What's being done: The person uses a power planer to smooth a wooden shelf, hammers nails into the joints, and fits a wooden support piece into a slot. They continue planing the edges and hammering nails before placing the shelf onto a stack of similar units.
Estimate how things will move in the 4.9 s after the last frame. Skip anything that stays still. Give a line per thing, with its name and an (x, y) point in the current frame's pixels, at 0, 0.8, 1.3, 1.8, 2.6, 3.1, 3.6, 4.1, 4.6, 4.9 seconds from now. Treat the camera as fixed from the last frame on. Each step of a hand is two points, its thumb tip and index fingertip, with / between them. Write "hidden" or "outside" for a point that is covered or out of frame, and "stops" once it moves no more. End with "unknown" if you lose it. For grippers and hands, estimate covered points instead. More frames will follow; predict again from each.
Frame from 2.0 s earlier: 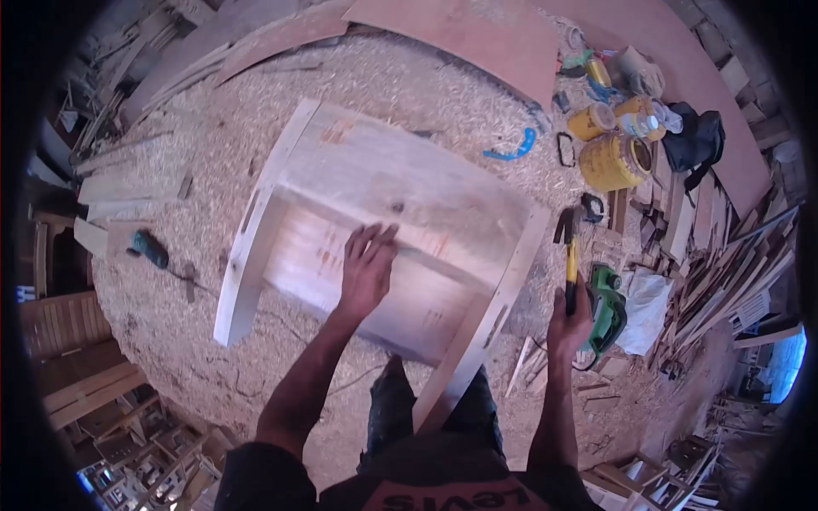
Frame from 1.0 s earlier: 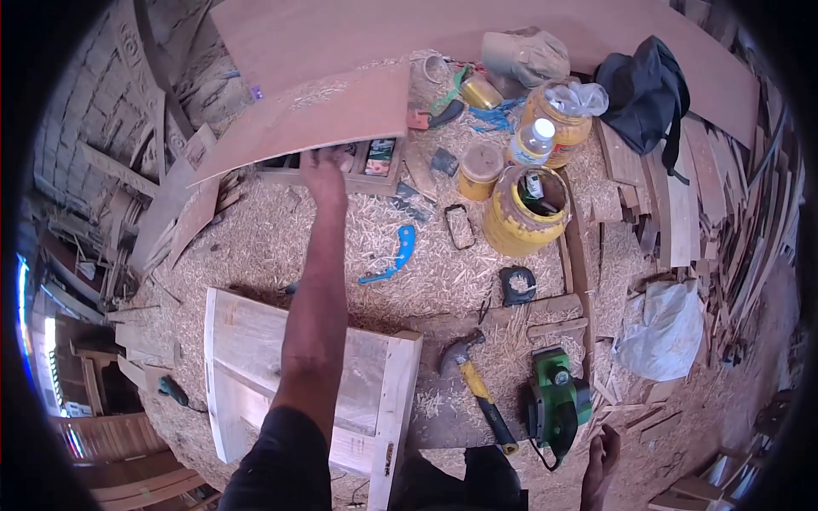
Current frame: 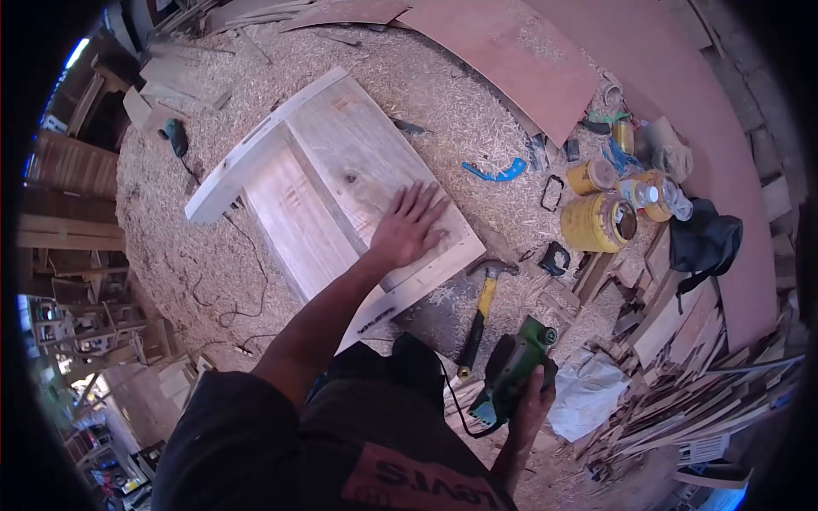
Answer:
green power planer: (514, 374) (441, 309) (414, 281) (376, 230) (307, 125) (297, 111) (337, 171) (299, 121) (288, 110) (315, 179)
left hand: (444, 234)/(445, 198) (376, 210)/(327, 188) (368, 196)/(321, 198) (312, 187)/(348, 194) (317, 205)/(350, 218) (312, 201)/(348, 211) (327, 211)/(354, 202) (322, 208)/(345, 201) (328, 209)/(350, 199) (320, 222)/(346, 208)
right hand: (542, 367)/(534, 360) (436, 327)/(453, 321) (408, 302)/(426, 298) (365, 241)/(385, 242) (289, 112)/(311, 115) (279, 90)/(295, 94) (331, 168)/(346, 168) (282, 109)/(302, 112) (269, 92)/(289, 98) (299, 181)/(324, 172)

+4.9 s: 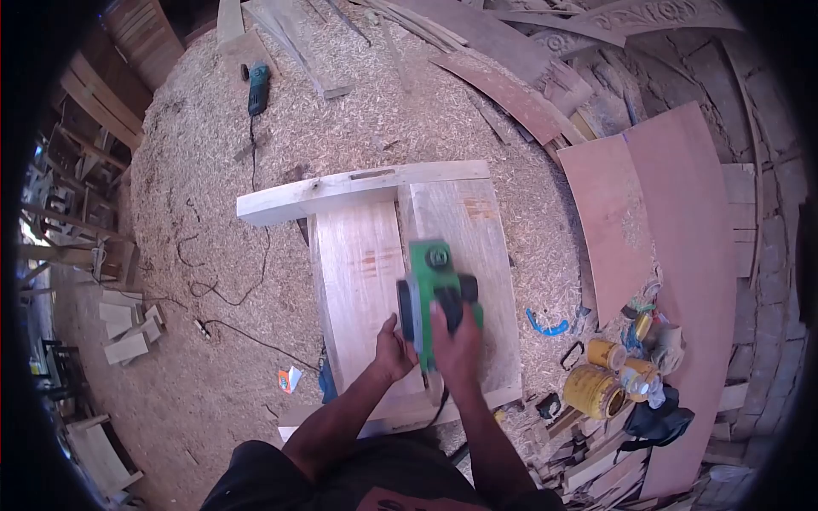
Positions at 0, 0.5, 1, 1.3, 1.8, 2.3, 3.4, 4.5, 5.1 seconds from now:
green power planer: (438, 298) (433, 241) (421, 185) (429, 208) (493, 427) (493, 420) (487, 219) (524, 392) (518, 250)
left hand: (395, 313)/(428, 314) (403, 319)/(426, 330) (407, 313)/(429, 326) (378, 295)/(397, 298) (457, 213)/(432, 178) (455, 211)/(421, 178) (425, 204)/(425, 177) (436, 200)/(430, 179) (435, 201)/(428, 179)
right hand: (432, 301)/(450, 296) (423, 239)/(438, 251) (413, 158)/(428, 175) (418, 185)/(435, 195) (491, 446)/(500, 441) (487, 444)/(495, 441) (487, 199)/(493, 212) (524, 415)/(528, 412) (521, 238)/(524, 248)

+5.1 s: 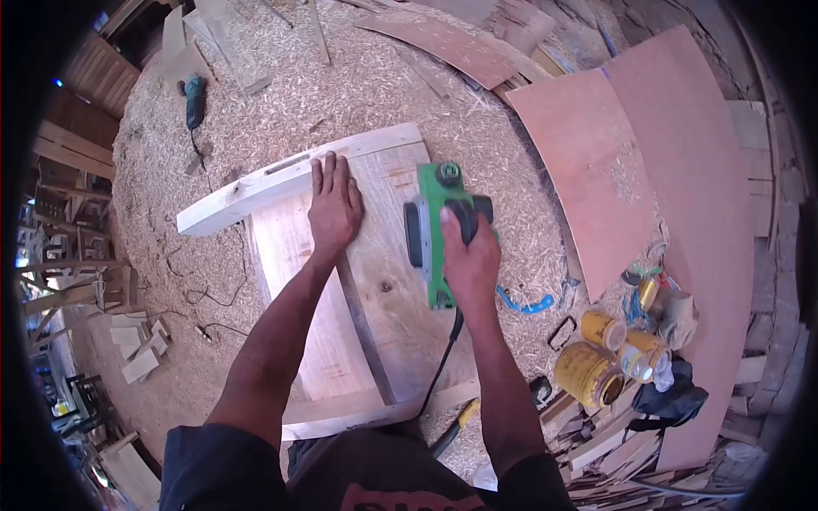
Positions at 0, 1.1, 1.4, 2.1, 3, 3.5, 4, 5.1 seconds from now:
green power planer: (446, 227) (419, 223) (392, 162) (462, 281) (469, 339) (480, 352) (443, 353) (351, 510)
left hand: (351, 182)/(340, 158) (350, 181)/(340, 158) (342, 185)/(338, 158) (345, 185)/(340, 160) (348, 183)/(343, 159) (351, 183)/(348, 160) (353, 187)/(351, 165) (375, 224)/(369, 187)
right hand: (445, 213)/(459, 224) (415, 217)/(431, 221) (380, 135)/(402, 149) (460, 294)/(475, 291) (466, 359)/(489, 340) (475, 373)/(493, 362) (426, 376)/(454, 357) outside/(361, 509)

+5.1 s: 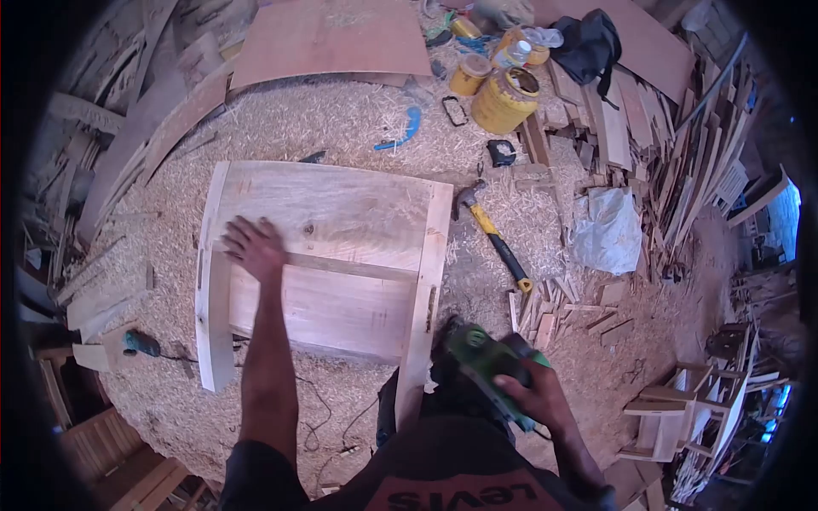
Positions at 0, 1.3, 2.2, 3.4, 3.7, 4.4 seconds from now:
green power planer: (496, 370) (443, 447) (441, 363) (431, 172) (445, 349) (439, 418)
left hand: (265, 219)/(238, 212) (326, 224)/(295, 190) stops
right hand: (500, 378)/(506, 362) (434, 470)/(443, 465) (436, 378)/(444, 377) (433, 136)/(443, 156) (446, 355)/(457, 354) (428, 442)/(438, 438)

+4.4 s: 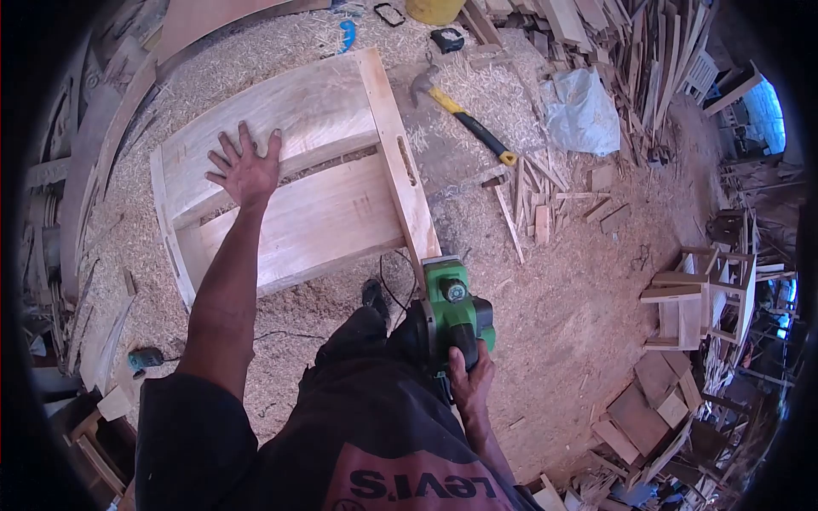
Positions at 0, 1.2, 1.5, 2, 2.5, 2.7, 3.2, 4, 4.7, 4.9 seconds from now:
green power planer: (454, 317) (381, 88) (374, 72) (358, 33) (437, 157) (456, 216) (509, 340) (557, 348) (499, 360) (492, 370)
wooden shelf unit: (291, 172) (291, 172) (291, 172) (291, 172) (291, 172) (291, 172) (285, 180) (292, 171) (302, 177) (308, 174)
left hand: (278, 135)/(239, 123) (276, 137)/(239, 123) (275, 137)/(238, 121) (277, 138)/(240, 121) (277, 136)/(239, 121) (276, 137)/(236, 122) (219, 326)/(216, 334) (313, 327)/(314, 343) (249, 286)/(240, 281) (199, 243)/(176, 264)
right hand: (449, 348)/(460, 342) (378, 72)/(392, 94) (372, 50)/(387, 73) (348, 1)/(363, 22) (452, 153)/(457, 164) (477, 200)/(470, 204) (540, 309)/(525, 316) (578, 322)/(565, 319) (521, 344)/(514, 341) (513, 360)/(509, 353)

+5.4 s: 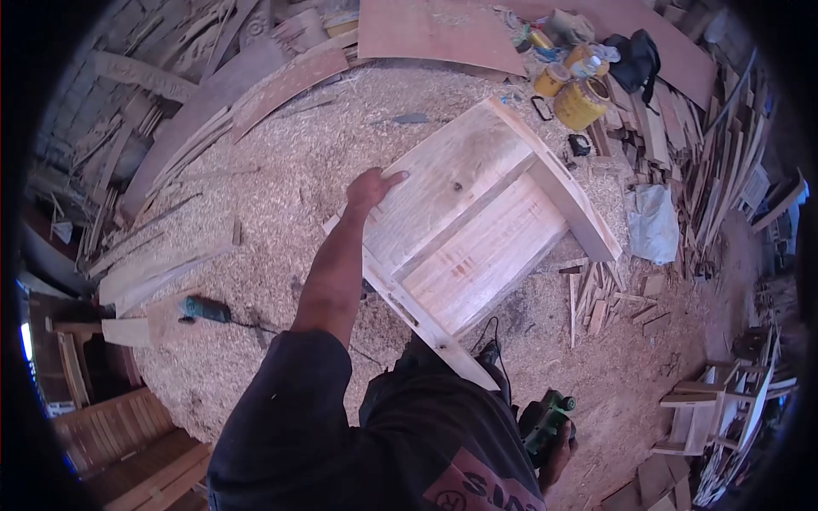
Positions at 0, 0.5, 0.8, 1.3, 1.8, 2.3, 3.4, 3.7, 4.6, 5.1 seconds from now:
green power planer: (544, 428) (553, 407) (574, 389) (612, 361) (617, 359) (614, 366) (498, 433) (466, 409) (415, 317) (456, 369)
wooden shelf unit: (470, 220) (450, 229) (424, 240) (413, 253) (443, 241) (461, 246) (465, 246) (465, 246) (465, 246) (457, 234)
left hand: (407, 176)/(383, 180) (372, 219)/(349, 228) (346, 263)/(331, 280) (396, 370)/(360, 350) (457, 352)/(425, 352) (478, 360)/(460, 362) (435, 239)/(435, 201) (429, 229)/(415, 185) (427, 229)/(410, 180) (370, 189)/(354, 178)
right hand: (568, 422)/(563, 426) (578, 403)/(570, 408) (598, 380)/(590, 384) (628, 352)/(620, 359) (634, 347)/(624, 358) (627, 346)/(617, 355) (501, 444)/(499, 443) (446, 436)/(468, 429) (392, 337)/(418, 337) (447, 399)/(465, 389)

